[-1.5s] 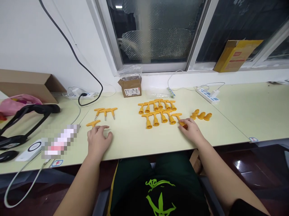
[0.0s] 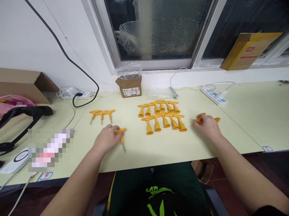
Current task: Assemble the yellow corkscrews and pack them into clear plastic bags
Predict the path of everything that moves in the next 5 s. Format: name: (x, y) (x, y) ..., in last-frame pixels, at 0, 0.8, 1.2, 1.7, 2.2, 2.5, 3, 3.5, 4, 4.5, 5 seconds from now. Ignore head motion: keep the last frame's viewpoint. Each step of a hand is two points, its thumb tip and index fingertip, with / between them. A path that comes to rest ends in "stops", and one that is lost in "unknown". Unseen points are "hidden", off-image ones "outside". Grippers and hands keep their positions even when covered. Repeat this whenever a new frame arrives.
yellow T-handle corkscrew: (121, 133) (143, 112) (142, 111) (147, 116) (150, 118) (150, 119) (146, 117) stops
yellow corkscrew sleeve: (198, 120) (166, 111) (167, 111) (161, 115) (161, 117) (165, 119) (161, 116) stops
left hand: (123, 130)/(119, 131) (147, 111)/(144, 111) (147, 111)/(143, 110) (152, 114)/(148, 115) (157, 120)/(151, 118) (158, 121)/(150, 119) (155, 119)/(146, 117) stops
right hand: (196, 122)/(197, 119) (167, 115)/(167, 110) (168, 114)/(168, 109) (164, 118)/(165, 113) (163, 113)/(166, 117) (166, 111)/(163, 120) (165, 115)/(165, 115) (164, 122)/(164, 115) (162, 120)/(161, 114) stops

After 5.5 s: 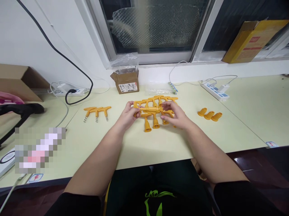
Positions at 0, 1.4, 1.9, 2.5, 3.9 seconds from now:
yellow T-handle corkscrew: (137, 108) (137, 119) stops
yellow T-handle corkscrew: (106, 110) (106, 109) (125, 112) (113, 104) (139, 111)
yellow corkscrew sleeve: (153, 111) (136, 131) stops
yellow corkscrew sleeve: (202, 112) (202, 112) (201, 113) (200, 114) (165, 105)
left hand: (142, 109)/(135, 105) (111, 114)/(107, 110) (126, 116)/(124, 110) (115, 103)/(114, 105) (141, 111)/(140, 106)
right hand: (161, 117)/(161, 106) (170, 108)/(169, 104) (198, 108)/(200, 104) (201, 110)/(204, 106) (166, 108)/(167, 102)

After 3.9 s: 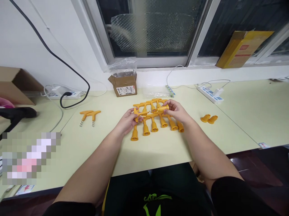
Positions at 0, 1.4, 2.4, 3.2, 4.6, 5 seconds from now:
yellow T-handle corkscrew: (137, 114) (141, 115) (125, 106) (130, 107) stops
yellow T-handle corkscrew: (93, 115) (93, 115) (93, 115) hidden (107, 107) (130, 114)
yellow corkscrew sleeve: (163, 108) (157, 115) (129, 114) stops
yellow corkscrew sleeve: (205, 118) (205, 118) (205, 118) (205, 118) (202, 114) (172, 108)
left hand: (139, 115)/(138, 109) (147, 119)/(144, 114) (128, 111)/(127, 109) (105, 112)/(101, 108) (109, 103)/(113, 106) (136, 110)/(133, 111)
right hand: (164, 111)/(164, 106) (159, 111)/(162, 117) (162, 114)/(161, 110) (164, 112)/(163, 110) (198, 114)/(200, 112) (167, 112)/(174, 106)

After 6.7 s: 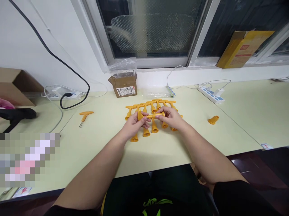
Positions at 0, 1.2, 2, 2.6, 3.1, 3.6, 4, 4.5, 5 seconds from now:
yellow T-handle corkscrew: (141, 116) (140, 115) (139, 114) (139, 114) (135, 111) (121, 120) (122, 125) (127, 125) (126, 126)
yellow corkscrew sleeve: (159, 115) (156, 115) (155, 115) (155, 115) (152, 115) (119, 134) (119, 142) (123, 139) (123, 139)
left hand: (148, 117)/(148, 116) (147, 116)/(146, 115) (146, 115)/(143, 114) (145, 114)/(142, 114) (141, 112)/(136, 111) (128, 123)/(121, 120) (128, 128)/(122, 124) (132, 124)/(125, 123) (130, 115)/(129, 112)
right hand: (156, 118)/(157, 115) (156, 116)/(157, 117) (156, 118)/(156, 115) (155, 119)/(155, 112) (156, 121)/(156, 111) (164, 111)/(164, 106) (165, 110)/(164, 106) stops

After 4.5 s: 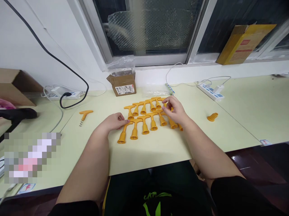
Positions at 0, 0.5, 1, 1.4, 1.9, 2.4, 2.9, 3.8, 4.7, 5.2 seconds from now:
yellow T-handle corkscrew: (85, 113) (85, 113) (87, 112) (111, 114) (118, 105) (121, 107) (114, 107) (108, 106) stops
left hand: (131, 123)/(124, 122) (129, 114)/(128, 111) (102, 118)/(96, 114) (111, 119)/(109, 115) (119, 109)/(120, 103) (120, 110)/(121, 105) (113, 106)/(114, 107) (106, 106)/(109, 106) (106, 105)/(108, 106) (106, 104)/(105, 107)
right hand: (163, 108)/(163, 104) (164, 107)/(164, 104) (178, 98)/(179, 97) (182, 97)/(183, 97) (184, 96)/(185, 96) (183, 96)/(184, 96) (181, 99)/(182, 98) (182, 100)/(183, 101) (180, 100)/(182, 101) (199, 104)/(202, 100)

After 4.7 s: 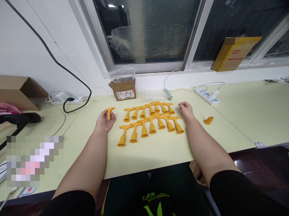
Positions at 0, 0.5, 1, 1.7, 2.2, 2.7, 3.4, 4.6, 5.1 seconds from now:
yellow T-handle corkscrew: (110, 110) (110, 112) (105, 116) (122, 111) (130, 117) (132, 117) (136, 119) (140, 126) (138, 122)
yellow corkscrew sleeve: (208, 121) (209, 120) (210, 119) (206, 119) (182, 113) (157, 113) (156, 118) (158, 123) (155, 119)
left hand: (108, 110)/(109, 110) (108, 108)/(107, 112) (107, 110)/(105, 115) (123, 104)/(120, 108) (135, 115)/(133, 116) (137, 116)/(135, 117) (144, 120)/(141, 120) (147, 130)/(144, 128) (146, 124)/(142, 123)
right hand: (178, 104)/(180, 105) (195, 108)/(198, 104) (209, 118)/(211, 119) (201, 119)/(205, 119) (180, 117)/(182, 113) (157, 116)/(157, 112) (155, 123)/(157, 118) (156, 120)/(155, 122) (156, 123)/(156, 119)

